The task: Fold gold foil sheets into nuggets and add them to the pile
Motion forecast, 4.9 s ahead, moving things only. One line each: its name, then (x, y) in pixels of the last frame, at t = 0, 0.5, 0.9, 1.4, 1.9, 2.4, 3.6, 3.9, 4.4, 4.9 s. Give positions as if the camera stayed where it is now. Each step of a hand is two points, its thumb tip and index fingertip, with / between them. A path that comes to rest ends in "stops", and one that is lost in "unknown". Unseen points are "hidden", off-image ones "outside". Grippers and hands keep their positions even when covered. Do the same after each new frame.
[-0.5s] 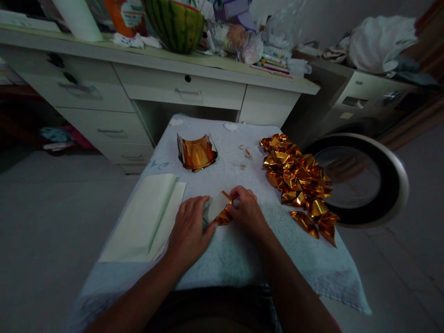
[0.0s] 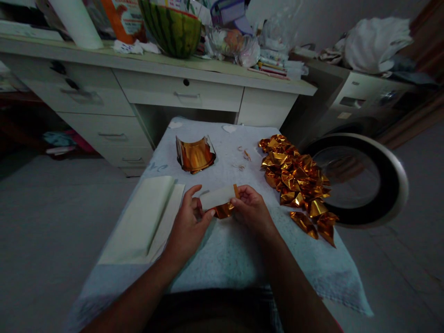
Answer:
gold foil sheet with white backing: (219, 201) (220, 201) (221, 197) (219, 206) (216, 206) (213, 212) (213, 208) stops
left hand: (214, 209)/(202, 187) (208, 193)/(204, 194) (219, 203)/(214, 188) (211, 203)/(218, 190) (210, 201)/(219, 191) (210, 206)/(223, 198) (207, 213)/(214, 213) (206, 216)/(210, 219) (211, 217)/(211, 221) (211, 216)/(211, 221)
right hand: (230, 199)/(235, 195) (226, 213)/(229, 194) (226, 208)/(231, 191) (234, 224)/(222, 198) (228, 223)/(215, 214) (223, 228)/(215, 227) (215, 216)/(217, 215) stops

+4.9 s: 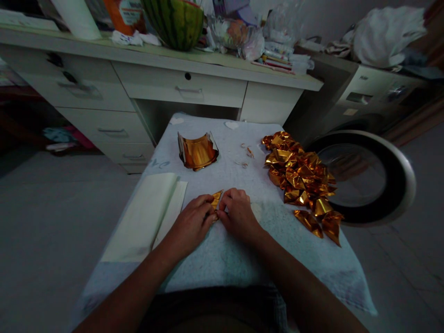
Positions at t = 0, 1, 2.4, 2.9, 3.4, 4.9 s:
left hand: (215, 214)/(214, 219) (214, 218)/(215, 219) (215, 217)/(216, 218) (212, 218)/(216, 218) (215, 218)/(222, 216) (210, 204)/(218, 201)
right hand: (218, 211)/(220, 211) (219, 213)/(220, 210) (220, 215)/(220, 206) (232, 208)/(228, 189) (227, 197)/(221, 194) (235, 212)/(226, 211)

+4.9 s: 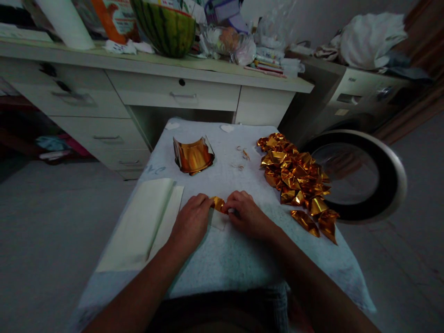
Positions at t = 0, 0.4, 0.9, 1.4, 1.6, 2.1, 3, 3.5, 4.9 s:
left hand: (207, 208)/(215, 205) (206, 213)/(213, 216) (214, 221)/(214, 223) (211, 219)/(213, 221) (214, 215)/(214, 220) (213, 216)/(214, 220) (212, 216)/(216, 215) (210, 219)/(215, 214) (207, 226)/(216, 215)
right hand: (233, 215)/(223, 215) (227, 228)/(220, 221) (223, 219)/(223, 220) (222, 216)/(221, 210) (224, 215)/(220, 207) (238, 216)/(222, 208) (224, 216)/(217, 205) (221, 216)/(217, 203) (221, 219)/(218, 218)

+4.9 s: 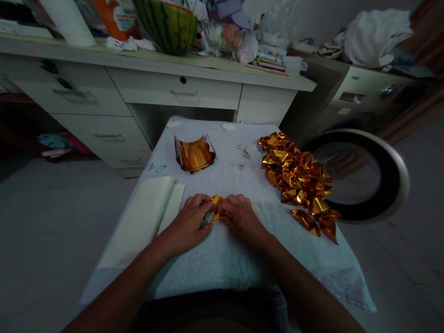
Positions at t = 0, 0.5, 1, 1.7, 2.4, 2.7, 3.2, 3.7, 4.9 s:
left hand: (208, 224)/(217, 214) (205, 216)/(215, 203) (212, 212)/(211, 214) (210, 213)/(209, 214) (208, 212)/(207, 214) (209, 211)/(206, 213) (208, 210)/(203, 214) (206, 210)/(211, 209) (196, 228)/(209, 218)
right hand: (221, 217)/(219, 216) (223, 211)/(221, 214) (226, 214)/(221, 214) (226, 213)/(224, 213) (227, 208)/(229, 212) (227, 209)/(231, 212) (228, 208)/(232, 212) (230, 208)/(225, 207) (211, 212)/(221, 207)

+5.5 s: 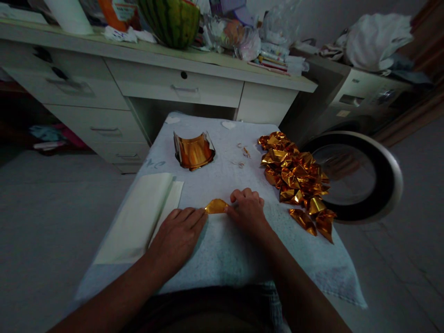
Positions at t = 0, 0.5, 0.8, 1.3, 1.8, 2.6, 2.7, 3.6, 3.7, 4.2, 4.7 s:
gold foil sheet with white backing: (217, 206) (219, 206) (220, 205) (222, 204) (221, 203) (220, 197) (220, 198) (220, 202) stops
left hand: (195, 224)/(208, 218) (204, 219)/(206, 222) (211, 214)/(216, 208) (216, 210)/(221, 202) (217, 208)/(222, 199) (215, 199)/(218, 196) (214, 199)/(219, 198) (211, 202)/(217, 196) (212, 201)/(217, 199) (212, 202)/(218, 198) (208, 201)/(215, 198)
right hand: (226, 207)/(231, 202) (239, 206)/(237, 205) (229, 211)/(225, 205) (228, 210)/(224, 202) (228, 208)/(225, 199) (228, 200)/(226, 199) (229, 201)/(227, 201) (230, 203)/(227, 202) (231, 203)/(226, 201) (231, 199)/(228, 202) (228, 201)/(226, 198)

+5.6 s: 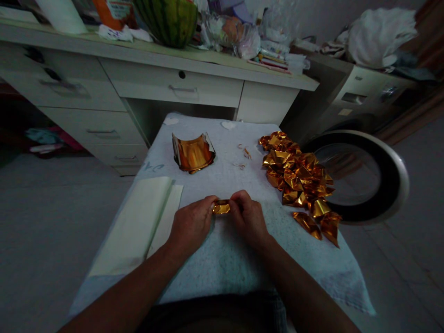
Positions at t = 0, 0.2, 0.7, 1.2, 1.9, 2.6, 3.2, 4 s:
gold foil sheet with white backing: (221, 207) (221, 206) (221, 206) (220, 206) (220, 206) (223, 204) (233, 191) (301, 150)
left hand: (212, 205)/(218, 201) (212, 203)/(215, 201) (212, 204)/(216, 202) (213, 203)/(218, 201) (212, 204)/(217, 202) (211, 201)/(215, 202) (209, 199)/(212, 190) (214, 205)/(215, 197)
right hand: (231, 202)/(231, 204) (230, 204)/(229, 206) (229, 204)/(228, 206) (229, 204)/(228, 206) (229, 204)/(228, 206) (236, 210)/(232, 200) (246, 202)/(242, 203) (306, 156)/(304, 149)

